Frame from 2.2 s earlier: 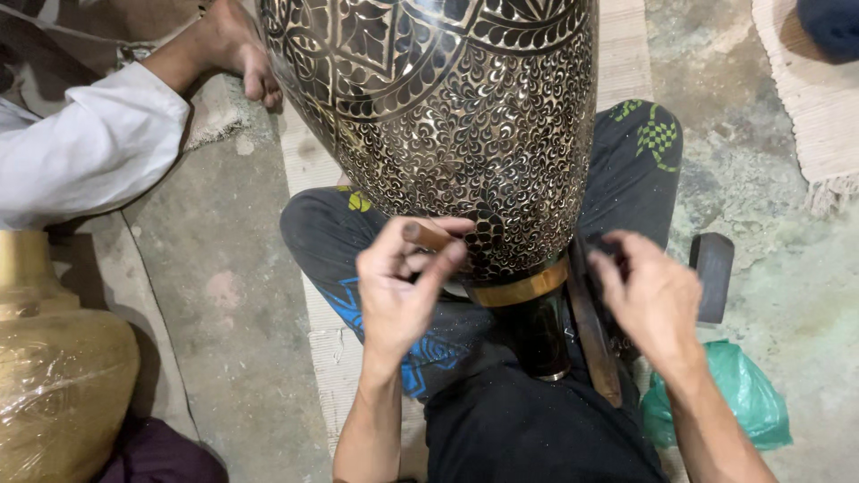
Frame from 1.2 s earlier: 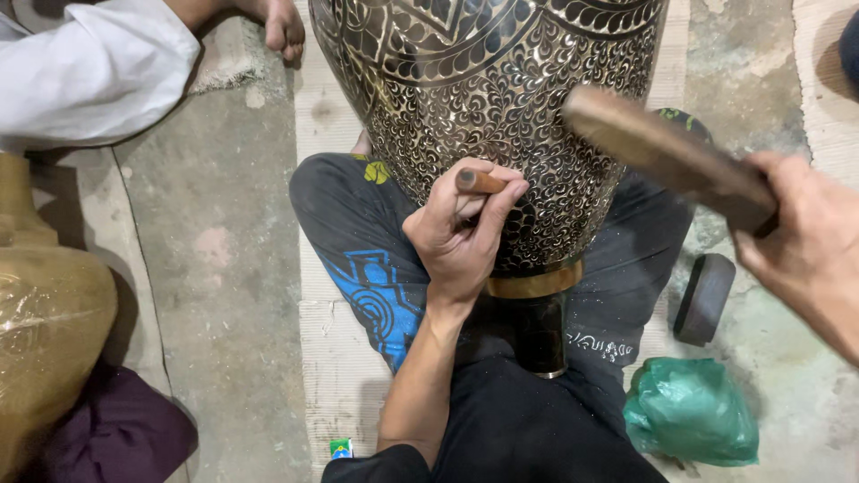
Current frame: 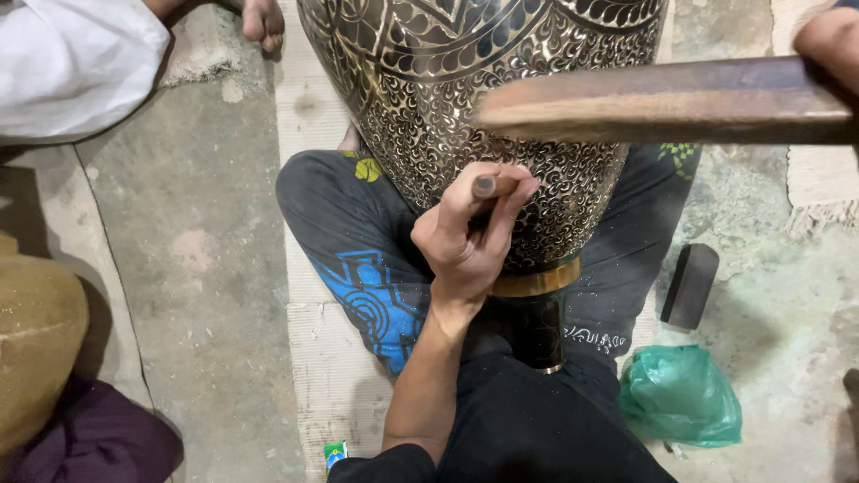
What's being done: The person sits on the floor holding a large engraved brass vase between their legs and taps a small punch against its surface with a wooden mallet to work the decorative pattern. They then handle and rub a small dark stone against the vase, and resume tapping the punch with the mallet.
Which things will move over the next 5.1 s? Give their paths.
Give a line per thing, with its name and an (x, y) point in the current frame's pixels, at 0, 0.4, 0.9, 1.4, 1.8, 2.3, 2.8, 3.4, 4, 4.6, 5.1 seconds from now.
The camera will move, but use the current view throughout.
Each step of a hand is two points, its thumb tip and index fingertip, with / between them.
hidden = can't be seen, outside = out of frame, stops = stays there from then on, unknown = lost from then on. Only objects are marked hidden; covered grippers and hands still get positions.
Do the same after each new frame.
small orange-handled punch: (497, 185) hidden hidden hidden hidden (511, 154) (535, 159) (519, 162) (523, 155) (529, 145) (353, 148)
long flat wooden mallet: (698, 102) (667, 153) (652, 142) (638, 134) (673, 151) (710, 94) (688, 132) (665, 129) (667, 117) (710, 72) (718, 137)
left hand: (527, 184)/(494, 166) (515, 191)/(493, 185) (519, 185)/(496, 180) (516, 185)/(495, 184) (514, 187)/(499, 192) (533, 164)/(518, 135) (546, 179)/(543, 155) (537, 165)/(523, 148) (543, 159)/(528, 154) (541, 158)/(528, 128) (383, 139)/(356, 133)
right hand: (769, 88)/(754, 47) (745, 115)/(731, 70) (750, 94)/(738, 40) (743, 93)/(735, 35) (749, 98)/(746, 31) (741, 116)/(741, 46) (724, 142)/(723, 66) (720, 124)/(722, 39) (717, 133)/(724, 42) (721, 147)/(734, 46) (694, 215)/(749, 145)

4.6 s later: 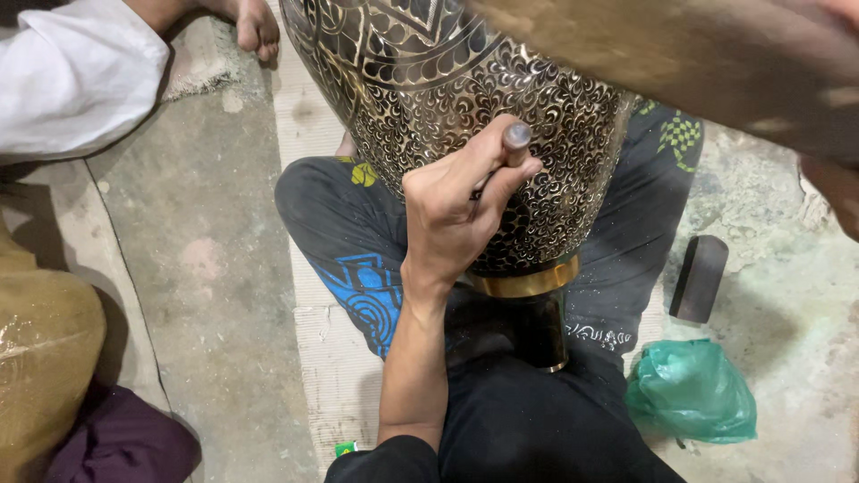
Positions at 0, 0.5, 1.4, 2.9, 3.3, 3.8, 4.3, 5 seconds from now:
large black engraved brass vase: (476, 102) (476, 102) (472, 94) (518, 159) stops
small orange-handled punch: (515, 148) (343, 158) hidden (537, 248) (662, 242) (666, 238) (662, 239) (659, 243)
long flat wooden mallet: (698, 64) (716, 128) (593, 271) (601, 329) (714, 289) (717, 236) (742, 203) (761, 208)
left hand: (528, 160)/(514, 131) (373, 147)/(346, 142) (320, 8)/outside (564, 282)/(550, 223) (653, 272)/(685, 220) (646, 263)/(691, 207) (647, 265)/(686, 214) (641, 267)/(685, 217)
right hand: (712, 140)/(721, 38) (694, 208)/(748, 134) (509, 333)/(572, 245) (587, 330)/(617, 289) (654, 336)/(663, 304) (725, 289)/(744, 266) (732, 290)/(734, 279) (728, 282)/(726, 278)

